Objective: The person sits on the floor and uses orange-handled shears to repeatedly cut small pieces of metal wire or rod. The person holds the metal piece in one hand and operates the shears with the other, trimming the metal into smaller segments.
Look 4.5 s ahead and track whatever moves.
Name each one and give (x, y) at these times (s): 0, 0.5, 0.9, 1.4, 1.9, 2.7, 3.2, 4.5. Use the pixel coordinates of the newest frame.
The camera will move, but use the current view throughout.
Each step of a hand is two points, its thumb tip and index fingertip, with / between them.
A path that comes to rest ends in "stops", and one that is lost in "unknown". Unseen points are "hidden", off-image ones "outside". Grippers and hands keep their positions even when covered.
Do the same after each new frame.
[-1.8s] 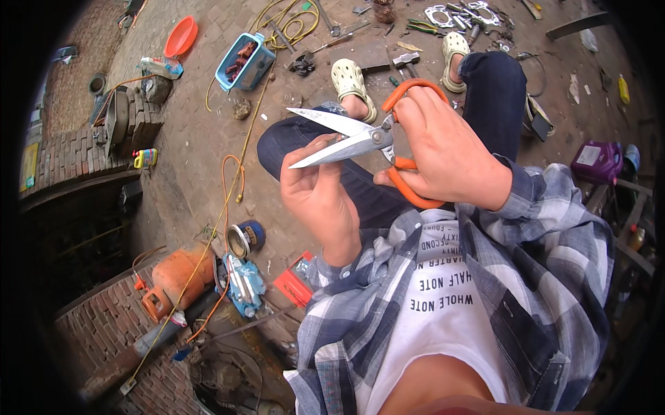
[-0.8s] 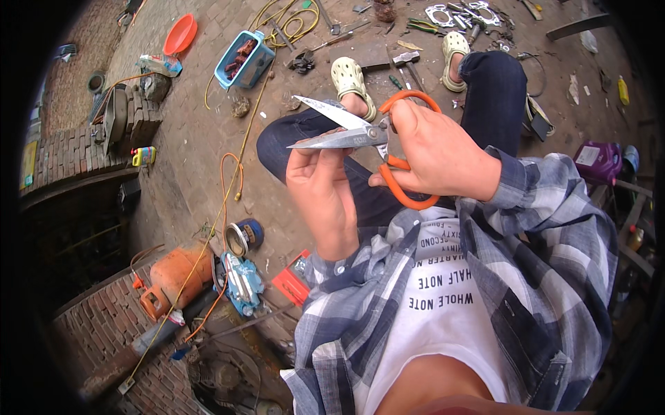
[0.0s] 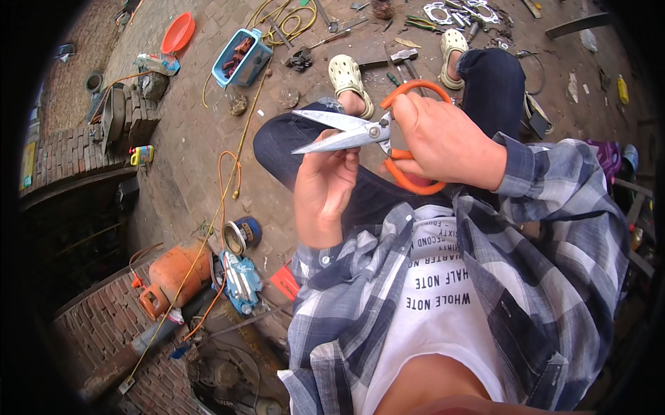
orange-handled shears: (376, 132) (379, 129) (370, 140) (369, 140) (383, 90) (368, 133) (366, 136) (355, 149)
small gray metal piece: hidden hidden hidden (338, 152) (348, 143) hidden hidden hidden
left hand: (324, 140)/(335, 128) (331, 144)/(318, 141) (333, 152)/(323, 156) (340, 154)/(332, 158) (351, 149)/(333, 154) (327, 149)/(314, 142) (328, 154)/(314, 143) (331, 153)/(324, 147)
right hand: (393, 160)/(396, 107) (388, 172)/(396, 116) (377, 185)/(386, 122) (377, 185)/(390, 129) (360, 131)/(365, 119) (364, 174)/(379, 112) (364, 169)/(384, 120) (357, 182)/(368, 134)

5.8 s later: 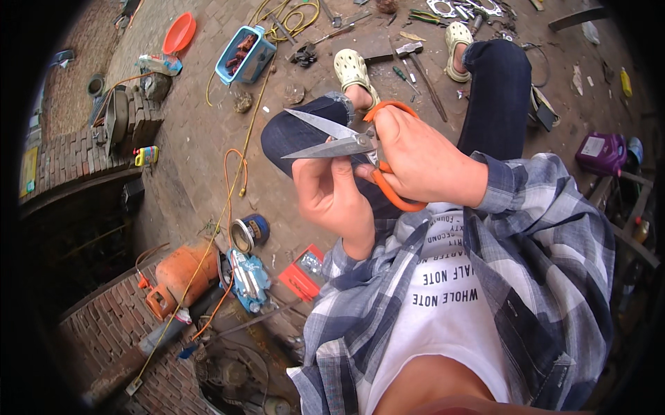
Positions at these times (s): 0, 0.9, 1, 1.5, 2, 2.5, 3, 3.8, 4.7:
orange-handled shears: (365, 142) (358, 143) (358, 144) (360, 146) (361, 133) (363, 130) (360, 128) (392, 75) (402, 76)
left hand: (340, 153)/(332, 143) (333, 150)/(322, 142) (333, 150)/(322, 142) (338, 151)/(332, 147) (342, 147)/(338, 141) (344, 148)/(338, 140) (341, 147)/(337, 142) (349, 143)/(346, 126) (353, 142)/(342, 129)
right hand: (366, 171)/(378, 127) (362, 178)/(373, 126) (363, 179)/(372, 127) (376, 168)/(380, 131) (388, 135)/(382, 117) (365, 154)/(375, 107) (367, 154)/(369, 103) (361, 128)/(371, 132) (374, 133)/(371, 126)

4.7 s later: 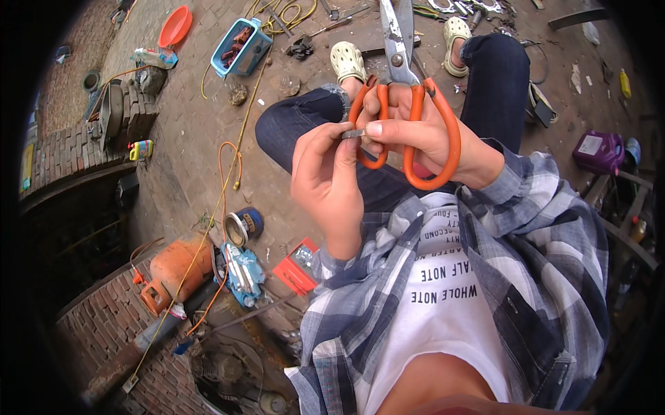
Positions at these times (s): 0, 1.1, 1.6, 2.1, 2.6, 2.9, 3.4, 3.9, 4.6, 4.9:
orange-handled shears: (400, 68) (392, 86) (370, 128) (369, 131) (369, 134) (369, 138) (367, 135) (373, 141) (368, 138) (364, 137)
small gray metal piece: (352, 134) (344, 126) (331, 125) (330, 125) (330, 127) (330, 128) (330, 130) (331, 136) (327, 136) (325, 135)
left hand: (348, 136)/(337, 122) (339, 134)/(328, 121) (330, 140)/(316, 126) (329, 139)/(312, 128) (333, 141)/(314, 130) (334, 141)/(315, 130) (332, 140)/(317, 123) (330, 145)/(318, 136) stops
right hand: (370, 127)/(368, 120) (366, 134)/(367, 117) (372, 177)/(381, 110) (372, 184)/(383, 120) (371, 181)/(385, 121) (373, 182)/(386, 123) (367, 179)/(380, 142) (376, 188)/(388, 132) (370, 179)/(387, 129) (366, 175)/(390, 137)

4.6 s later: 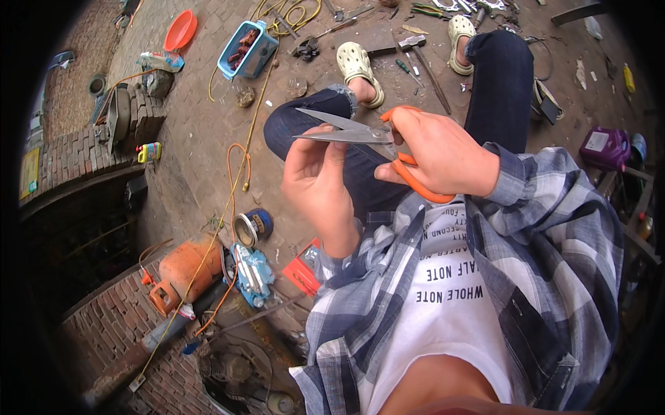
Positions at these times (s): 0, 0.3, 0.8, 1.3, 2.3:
left hand: (340, 138)/(329, 130) (342, 139)/(329, 130) (334, 143)/(320, 121) (328, 151)/(316, 133) (320, 147)/(313, 139)
right hand: (380, 175)/(395, 126) (376, 171)/(399, 134) (381, 164)/(391, 124) (383, 175)/(390, 116) (385, 176)/(390, 111)

